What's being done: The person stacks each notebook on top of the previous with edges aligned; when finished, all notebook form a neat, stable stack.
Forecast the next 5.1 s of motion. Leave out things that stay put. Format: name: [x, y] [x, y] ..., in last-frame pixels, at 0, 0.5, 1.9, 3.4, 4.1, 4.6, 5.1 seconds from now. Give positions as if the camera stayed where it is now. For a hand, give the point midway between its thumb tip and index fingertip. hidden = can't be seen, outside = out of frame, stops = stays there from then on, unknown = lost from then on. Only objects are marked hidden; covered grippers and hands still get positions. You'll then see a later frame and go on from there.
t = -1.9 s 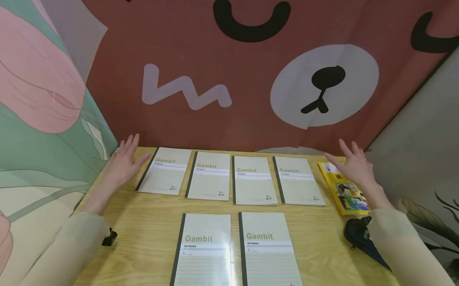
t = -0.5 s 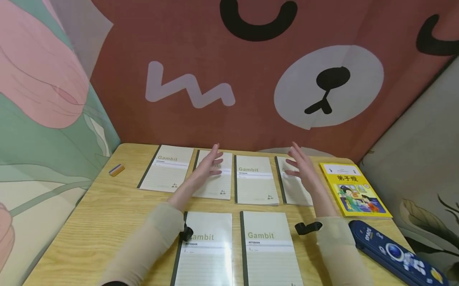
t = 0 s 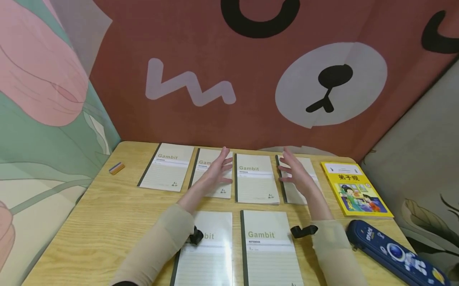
white Gambit notebook: [256, 179] [256, 179] [237, 168] [212, 170] stops
left hand: [229, 148] [233, 149] [217, 157] [194, 158] stops
right hand: [286, 151] [280, 157] [262, 159] [235, 161] [234, 164] [232, 165] [230, 166]

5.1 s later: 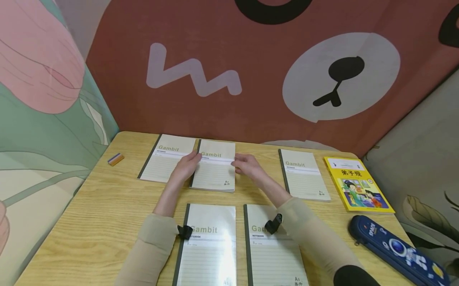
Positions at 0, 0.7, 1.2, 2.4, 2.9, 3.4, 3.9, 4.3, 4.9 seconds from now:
white Gambit notebook: [303, 175] [303, 175] [303, 175] [303, 175] [303, 175] [303, 175] [305, 174] [296, 166] [257, 152]
right hand: [234, 159] [234, 160] [235, 158] [319, 151] [326, 157] [324, 160] [319, 160] [312, 158] [279, 144]

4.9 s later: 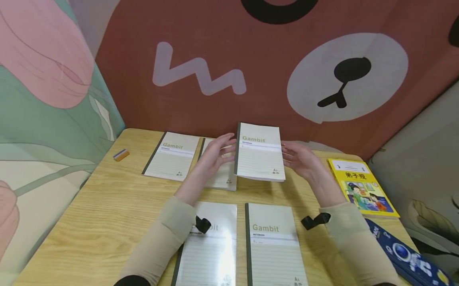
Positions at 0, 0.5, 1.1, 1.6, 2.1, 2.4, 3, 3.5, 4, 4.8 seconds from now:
white Gambit notebook: [260, 152] [235, 150] [222, 153] [219, 156] [218, 159] [218, 160] stops
left hand: [234, 135] [207, 133] [196, 138] [196, 141] [197, 144] [198, 145] [200, 147] stops
right hand: [283, 144] [262, 143] [250, 147] [248, 149] [246, 153] [245, 154] [244, 155] [243, 156] stops

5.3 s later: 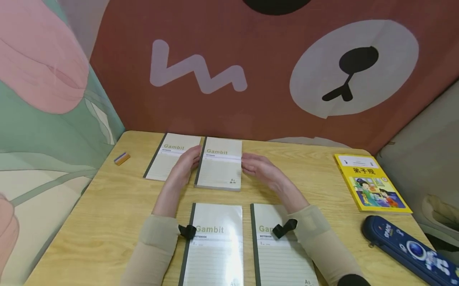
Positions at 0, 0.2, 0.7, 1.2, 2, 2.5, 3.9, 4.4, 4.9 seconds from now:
white Gambit notebook: [280, 248] [280, 248] [280, 248] [280, 248] [280, 248] [279, 246] [257, 169] [242, 154] [228, 148]
left hand: [203, 147] [199, 146] [208, 142] [236, 171] [260, 219] [263, 220] [232, 149] [214, 136] [201, 134]
right hand: [246, 158] [248, 156] [265, 156] [283, 177] [310, 216] [308, 221] [290, 155] [272, 143] [259, 139]

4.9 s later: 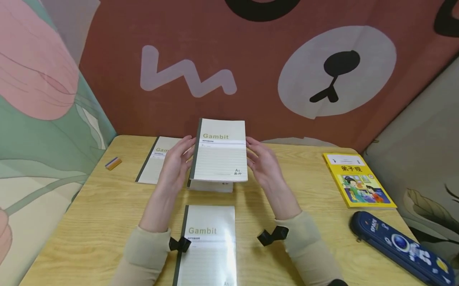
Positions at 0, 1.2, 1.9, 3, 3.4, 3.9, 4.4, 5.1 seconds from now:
white Gambit notebook: [220, 150] [214, 158] [213, 162] stops
left hand: [192, 137] [190, 145] [191, 148] [192, 150] stops
right hand: [250, 140] [241, 151] [238, 155] stops

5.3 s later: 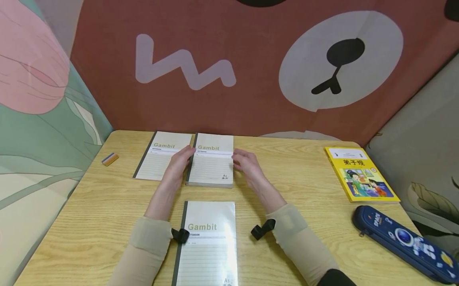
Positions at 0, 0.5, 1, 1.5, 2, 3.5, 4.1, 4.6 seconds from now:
white Gambit notebook: [207, 243] [207, 243] [207, 243] [207, 243] [207, 243] [206, 236] [206, 202] [212, 163]
left hand: [194, 148] [193, 147] [191, 147] [185, 148] [179, 167] [187, 204] [187, 174] [185, 137]
right hand: [235, 153] [235, 153] [236, 153] [240, 161] [242, 182] [237, 212] [241, 181] [249, 152]

